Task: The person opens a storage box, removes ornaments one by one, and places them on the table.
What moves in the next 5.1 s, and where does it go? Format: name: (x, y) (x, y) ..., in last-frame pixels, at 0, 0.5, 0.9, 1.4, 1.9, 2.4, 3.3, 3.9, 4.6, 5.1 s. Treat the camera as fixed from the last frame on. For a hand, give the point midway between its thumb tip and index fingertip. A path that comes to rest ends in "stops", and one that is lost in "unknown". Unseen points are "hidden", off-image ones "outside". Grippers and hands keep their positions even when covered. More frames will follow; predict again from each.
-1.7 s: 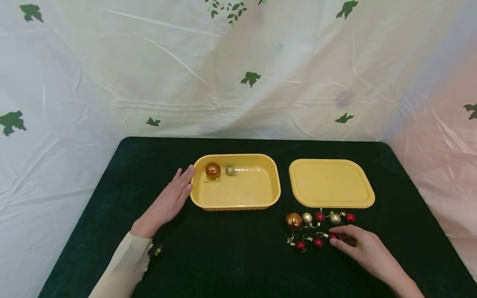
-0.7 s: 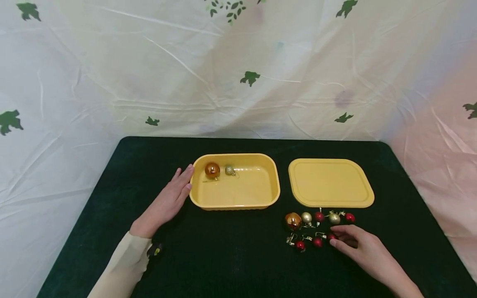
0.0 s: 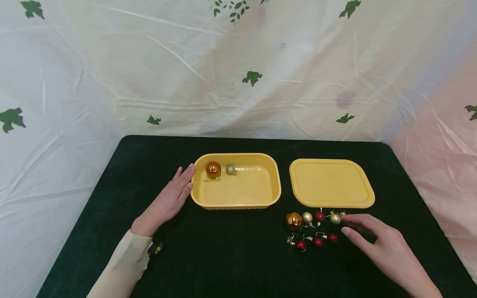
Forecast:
small glittery gold ball ornament: (231, 169) (231, 169) (231, 169) (231, 169) (231, 169) (231, 169) (231, 169) (231, 169) (231, 178) (230, 185)
right hand: (341, 223) (329, 211) (308, 203) (285, 196) (267, 186) (250, 172) (231, 160) (226, 168) (231, 178) (230, 184)

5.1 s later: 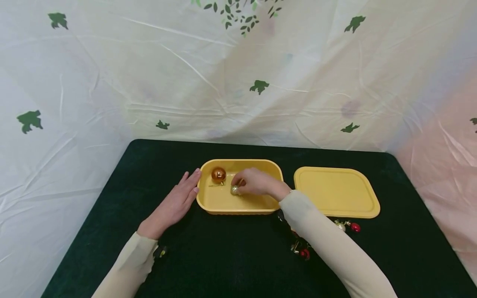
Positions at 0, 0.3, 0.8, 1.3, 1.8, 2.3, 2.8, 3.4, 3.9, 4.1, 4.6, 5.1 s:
small glittery gold ball ornament: (235, 190) (237, 182) (242, 174) (251, 172) (260, 173) (274, 176) (287, 180) (315, 189) (330, 193) (337, 196) (348, 204) (354, 217)
right hand: (235, 189) (236, 183) (241, 175) (250, 172) (260, 173) (274, 176) (288, 180) (315, 190) (329, 193) (336, 196) (348, 204) (352, 217)

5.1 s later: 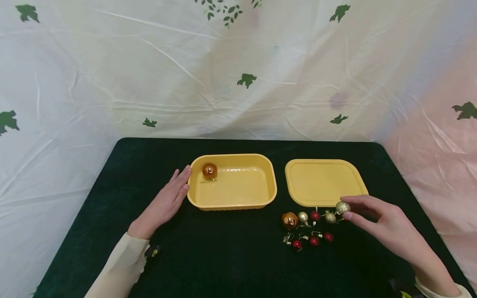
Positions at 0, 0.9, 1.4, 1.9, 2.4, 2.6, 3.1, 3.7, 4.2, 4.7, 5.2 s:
small glittery gold ball ornament: (343, 208) (344, 223) (342, 228) (339, 230) stops
right hand: (341, 208) (344, 223) (342, 228) (340, 230) (338, 231) (339, 232) (339, 232) (351, 222) (348, 209) (334, 201) (306, 195)

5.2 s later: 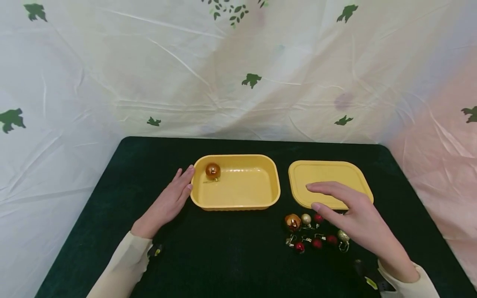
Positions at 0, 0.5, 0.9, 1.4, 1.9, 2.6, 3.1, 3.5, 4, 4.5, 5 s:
large shiny copper ball ornament: (212, 171) (212, 171) (212, 171) (212, 171) (211, 171) (214, 179) (216, 180) (220, 176) (228, 172) (237, 171) (257, 172)
right hand: (310, 197) (274, 193) (244, 187) (220, 179) (208, 174) (210, 180) (212, 181) (217, 177) (226, 172) (235, 171) (255, 172)

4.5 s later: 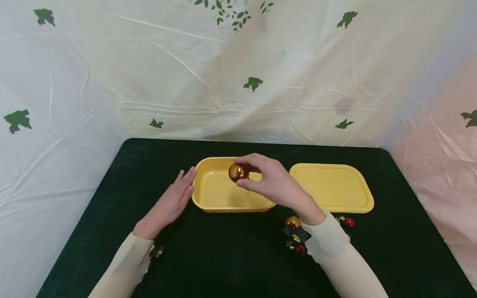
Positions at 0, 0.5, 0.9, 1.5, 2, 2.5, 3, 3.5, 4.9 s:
large shiny copper ball ornament: (238, 173) (258, 174) (275, 175) (303, 178) (318, 184) (334, 192) (348, 200) (360, 210) (362, 235)
right hand: (237, 173) (256, 173) (273, 175) (302, 177) (318, 183) (333, 193) (345, 200) (359, 208) (361, 233)

